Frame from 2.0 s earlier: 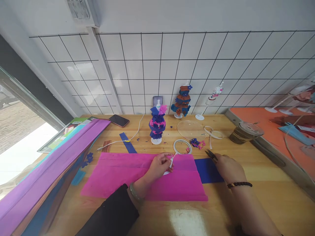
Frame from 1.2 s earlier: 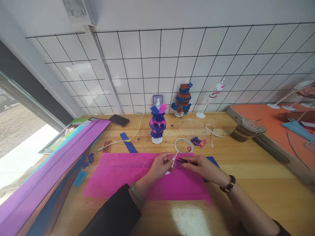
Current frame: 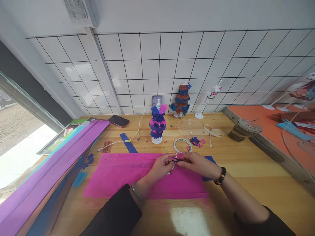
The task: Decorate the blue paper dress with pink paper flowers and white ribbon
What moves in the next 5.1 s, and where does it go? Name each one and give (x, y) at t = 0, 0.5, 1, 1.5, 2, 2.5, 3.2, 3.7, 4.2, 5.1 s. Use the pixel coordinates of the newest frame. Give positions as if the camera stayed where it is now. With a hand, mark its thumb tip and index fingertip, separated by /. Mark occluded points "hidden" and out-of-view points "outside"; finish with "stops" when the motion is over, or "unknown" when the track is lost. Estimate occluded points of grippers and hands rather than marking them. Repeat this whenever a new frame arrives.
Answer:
black thread snips: (179, 160) (200, 160) (200, 163) (205, 163) stops
white ribbon strip: (173, 166) (174, 161) (170, 156) (174, 172) (176, 171) hidden hidden hidden hidden hidden
left hand: (177, 163)/(177, 156) (175, 162)/(170, 149) (171, 159)/(172, 151) (171, 159)/(174, 158) (171, 160)/(173, 158) (171, 159)/(174, 157) (171, 159)/(173, 155) (173, 160)/(176, 157) (173, 160)/(177, 157) (174, 163)/(177, 160)
right hand: (178, 163)/(182, 169) (198, 162)/(196, 162) (194, 162)/(193, 156) (174, 158)/(171, 155) (175, 157)/(171, 157) (174, 158)/(169, 154) stops

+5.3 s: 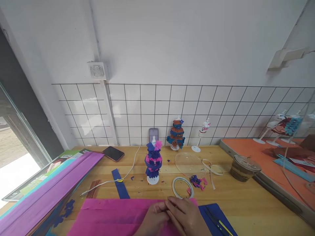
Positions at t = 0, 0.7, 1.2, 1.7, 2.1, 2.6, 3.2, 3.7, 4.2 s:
white ribbon strip: hidden hidden hidden (180, 234) (162, 222) stops
left hand: (176, 218)/(178, 214) (177, 220)/(180, 215) (175, 219)/(178, 217) (176, 217)/(180, 222) (160, 193)/(156, 192) (157, 179)/(144, 169) (156, 180)/(150, 168) stops
right hand: (174, 210)/(166, 202) (174, 210)/(167, 203) (175, 208)/(168, 202) (177, 205)/(174, 208) (178, 202)/(176, 203) (176, 192)/(176, 194) (162, 146)/(162, 145) (160, 146)/(158, 144) (160, 146)/(158, 143)

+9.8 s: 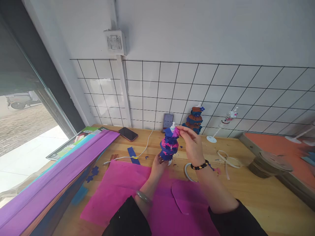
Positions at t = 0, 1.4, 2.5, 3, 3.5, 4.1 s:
left hand: (170, 162)/(166, 153) (156, 153)/(150, 149) (157, 147)/(149, 138) (166, 191)/(164, 193) (172, 183)/(172, 174) (169, 180)/(170, 169)
right hand: (181, 131)/(178, 128) (231, 209)/(230, 213) (221, 208)/(221, 206) (219, 213)/(213, 210) (215, 212)/(212, 217) (177, 195)/(175, 200)

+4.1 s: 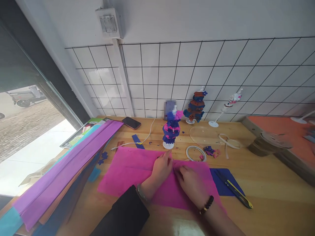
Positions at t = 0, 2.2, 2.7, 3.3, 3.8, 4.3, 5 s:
left hand: (171, 160)/(172, 151) (187, 173)/(183, 163) (187, 171)/(183, 161) (186, 175)/(185, 161) (187, 177)/(188, 163) (189, 173)/(185, 161) (190, 167)/(188, 166)

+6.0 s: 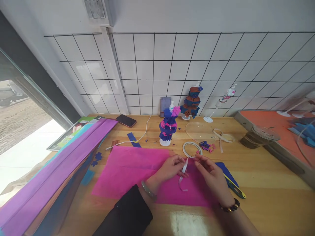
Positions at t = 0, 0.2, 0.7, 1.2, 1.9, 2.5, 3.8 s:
black thread snips: (220, 171) (220, 171) (222, 171) (200, 170) (193, 169) stops
left hand: (187, 163)/(184, 164) (186, 163)/(185, 163) (189, 169)/(185, 162) stops
right hand: (197, 163)/(196, 157) (214, 170)/(212, 165) (232, 183)/(223, 173) (199, 175)/(194, 169) (193, 172)/(187, 170) stops

